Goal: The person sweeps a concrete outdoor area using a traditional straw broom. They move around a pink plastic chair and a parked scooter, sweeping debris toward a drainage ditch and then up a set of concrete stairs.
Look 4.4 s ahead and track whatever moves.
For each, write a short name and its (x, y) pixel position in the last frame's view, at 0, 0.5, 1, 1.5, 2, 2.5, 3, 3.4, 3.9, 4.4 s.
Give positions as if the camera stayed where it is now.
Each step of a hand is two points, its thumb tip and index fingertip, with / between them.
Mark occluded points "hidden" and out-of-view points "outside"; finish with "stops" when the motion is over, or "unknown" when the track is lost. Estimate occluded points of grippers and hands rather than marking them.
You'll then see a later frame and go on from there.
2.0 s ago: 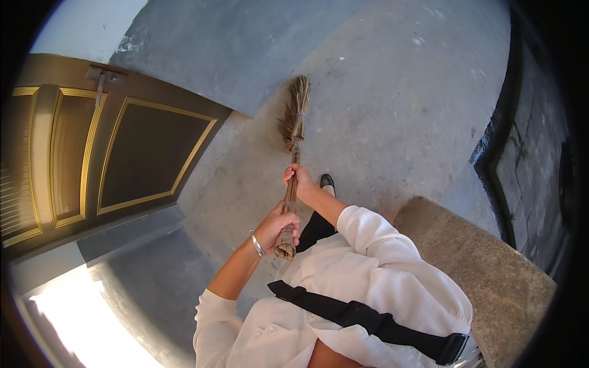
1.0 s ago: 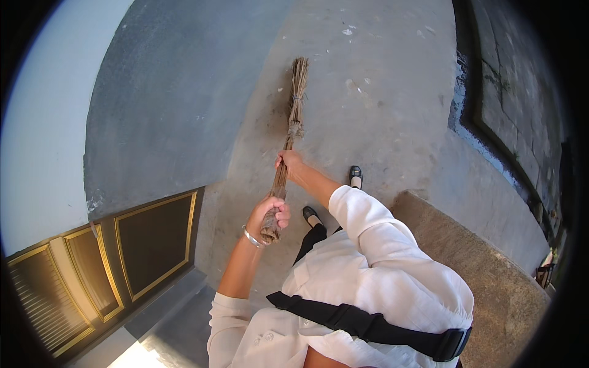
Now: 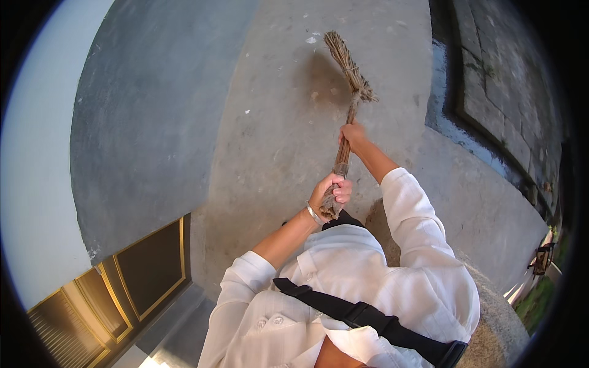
straw broom: (352, 110) (290, 110) (286, 65) (273, 38) (363, 17) (463, 50) (456, 56) (429, 25) outside outside
left hand: (340, 177)/(338, 183) (305, 170)/(300, 166) (297, 82)/(295, 85) (290, 41)/(289, 45) (402, 27)/(404, 30) (464, 44)/(463, 44) (452, 46)/(451, 47) (424, 18)/(420, 26) outside outside
right hand: (342, 127)/(343, 125) (281, 125)/(283, 124) (280, 88)/(281, 88) (264, 58)/(267, 59) (355, 37)/(359, 40) (450, 63)/(450, 63) (437, 70)/(437, 69) (409, 40)/(410, 41) (301, 6)/(303, 8) (311, 11)/(312, 11)

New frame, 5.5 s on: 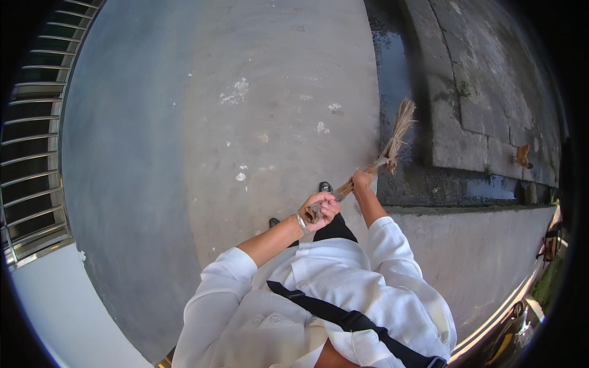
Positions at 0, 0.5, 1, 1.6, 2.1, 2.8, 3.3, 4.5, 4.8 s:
straw broom: (376, 166) (308, 156) (169, 129) (161, 112) (159, 86) (159, 68) (155, 56) outside outside
left hand: (332, 195)/(329, 201) (263, 205)/(271, 198) (164, 158)/(173, 152) (149, 129)/(153, 129) (158, 73)/(160, 75) (156, 56)/(157, 57) (148, 50)/(152, 52) outside outside
right hand: (358, 172)/(361, 174) (302, 159)/(304, 160) (184, 140)/(187, 142) (180, 121)/(179, 123) (177, 90)/(177, 90) (178, 74)/(177, 73) (171, 64)/(172, 65) (357, 18)/(356, 19) (322, 15)/(322, 16)

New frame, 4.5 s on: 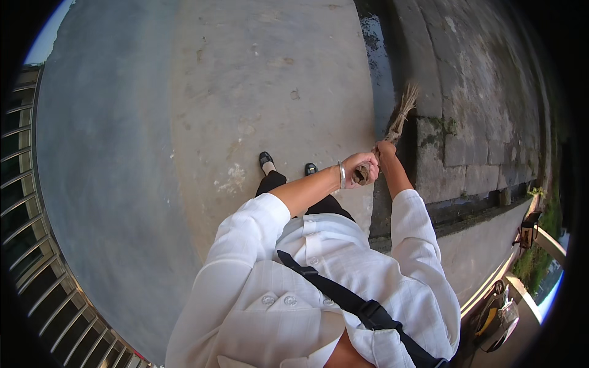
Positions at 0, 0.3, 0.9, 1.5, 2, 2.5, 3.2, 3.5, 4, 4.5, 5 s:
straw broom: (389, 139) (352, 136) (189, 92) (183, 40) outside (199, 5) (201, 2) (205, 2) outside (201, 2) outside
left hand: (377, 160)/(370, 164) (329, 154)/(324, 158) (148, 151)/(165, 134) (187, 32)/(187, 35) outside/(190, 1) (97, 17)/(83, 26) unknown
right hand: (378, 143)/(376, 144) (341, 144)/(341, 144) (185, 117)/(186, 119) (189, 62)/(192, 61) (191, 21)/(193, 18) (214, 8)/(216, 5) outside outside outside outside outside

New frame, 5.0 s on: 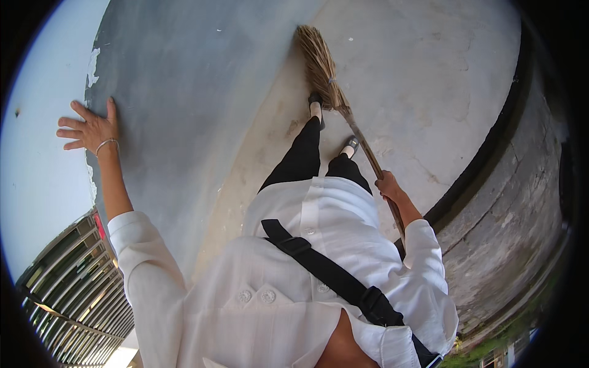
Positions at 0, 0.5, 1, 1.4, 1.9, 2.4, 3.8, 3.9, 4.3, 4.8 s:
straw broom: (354, 129) (344, 146) (403, 144) (404, 133) (325, 115) (386, 120) (494, 187) (494, 188) (485, 184) (493, 206)
left hand: (113, 97)/(74, 99) (117, 95)/(75, 98) (113, 97)/(73, 101) (113, 96)/(75, 99) (257, 302)/(297, 316) (318, 363)/(410, 261) (493, 209)/(491, 211) (492, 210)/(490, 212) (492, 229)/(491, 231) (497, 205)/(496, 203)
right hand: (379, 181)/(380, 182) (372, 197)/(373, 197) (412, 186)/(415, 189) (405, 182)/(410, 185) (329, 135)/(338, 138) (379, 147)/(383, 152) (470, 164)/(471, 164) (469, 163)/(470, 164) (466, 164)/(466, 171) (474, 184)/(472, 189)

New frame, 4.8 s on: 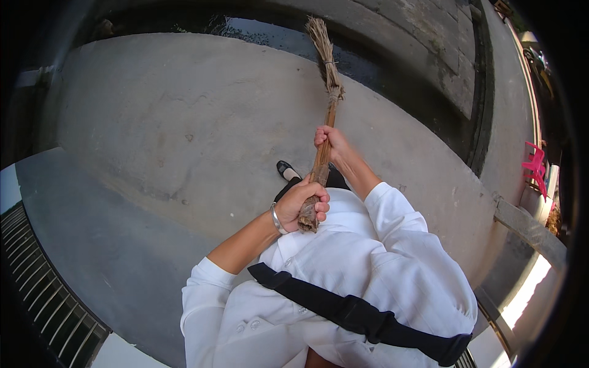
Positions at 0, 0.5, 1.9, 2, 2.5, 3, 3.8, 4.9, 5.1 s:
straw broom: (331, 114) (361, 134) (245, 47) (234, 46) (153, 120) (157, 233) (141, 213) (165, 33) (170, 52)
left hand: (324, 187)/(323, 181) (325, 114)/(321, 118) (210, 73)/(222, 71) (208, 73)/(219, 71) (144, 185)/(156, 167) (158, 250)/(162, 245) (146, 234)/(148, 231) (139, 57)/(138, 61) (135, 69)/(135, 73)
right hand: (318, 126)/(324, 130) (344, 131)/(345, 131) (242, 76)/(242, 73) (235, 73)/(238, 70) (173, 140)/(173, 140) (179, 239)/(180, 236) (163, 221)/(164, 219) (187, 50)/(186, 50) (192, 66)/(191, 65)

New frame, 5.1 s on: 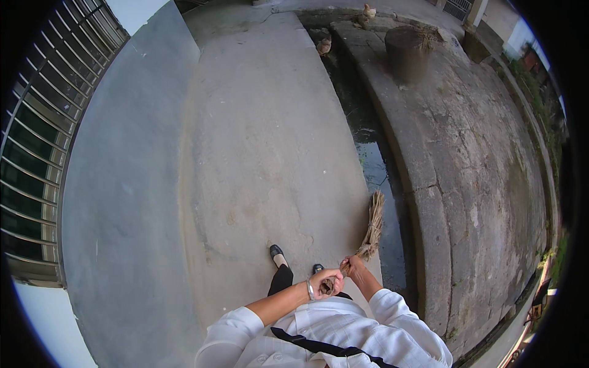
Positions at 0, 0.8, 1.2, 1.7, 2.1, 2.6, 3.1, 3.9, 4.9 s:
straw broom: (358, 259) (212, 205) (220, 187) (332, 145) (355, 152) (285, 127) (202, 114) (203, 138) (248, 300)
left hand: (340, 274)/(336, 278) (202, 244)/(203, 239) (228, 191)/(228, 194) (344, 155)/(341, 158) (331, 148)/(330, 151) (260, 120)/(267, 126) (184, 109)/(197, 116) (229, 191)/(228, 191) (347, 289)/(340, 293)
right hand: (346, 257)/(346, 256) (212, 225)/(216, 227) (222, 202)/(226, 202) (334, 164)/(336, 165) (348, 170)/(348, 170) (285, 141)/(288, 142) (210, 131)/(214, 129) (198, 147)/(196, 147) (243, 307)/(238, 302)

